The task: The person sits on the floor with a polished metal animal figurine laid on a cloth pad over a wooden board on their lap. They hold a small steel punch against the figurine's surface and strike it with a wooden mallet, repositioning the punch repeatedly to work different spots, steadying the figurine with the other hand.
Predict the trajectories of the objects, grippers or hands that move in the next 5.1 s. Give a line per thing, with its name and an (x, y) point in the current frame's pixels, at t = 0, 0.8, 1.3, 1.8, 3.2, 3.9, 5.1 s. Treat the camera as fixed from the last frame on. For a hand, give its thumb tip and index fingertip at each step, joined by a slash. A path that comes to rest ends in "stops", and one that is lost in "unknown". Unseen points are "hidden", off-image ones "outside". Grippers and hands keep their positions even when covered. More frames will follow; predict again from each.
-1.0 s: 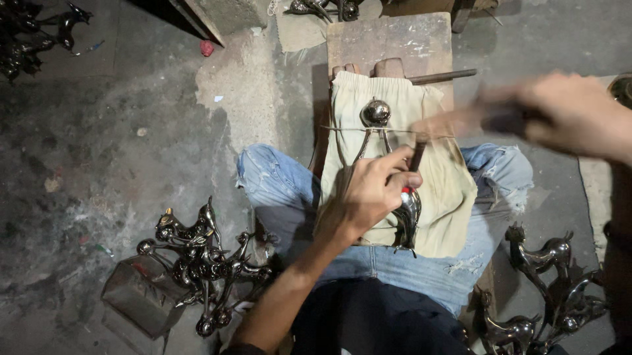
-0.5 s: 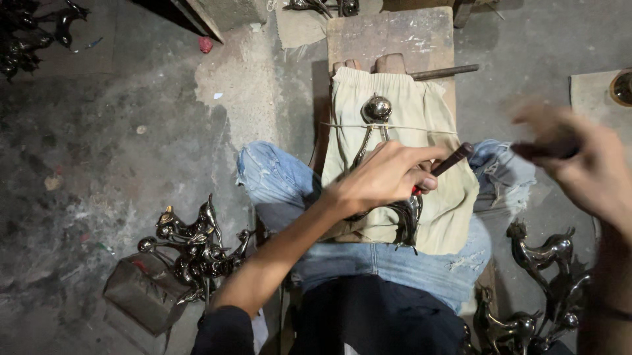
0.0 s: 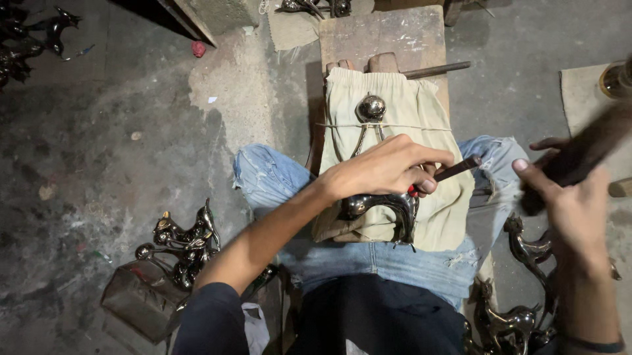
steel punch: (451, 172) (462, 192) (463, 178) (463, 196) (409, 159) (406, 156) (444, 179)
wooden mallet stick: (583, 152) (518, 209) (541, 205) (582, 201) (521, 140) (470, 71) (517, 169)
left hand: (431, 183)/(457, 165) (435, 196)/(467, 188) (439, 195)/(461, 185) (439, 200)/(469, 198) (405, 177)/(411, 159) (396, 172)/(403, 158) (414, 178)/(445, 171)
right hand: (518, 171)/(534, 162) (517, 204)/(525, 193) (497, 214)/(511, 202) (513, 205)/(524, 192) (485, 157)/(503, 143) (484, 115)/(469, 91) (524, 186)/(516, 158)

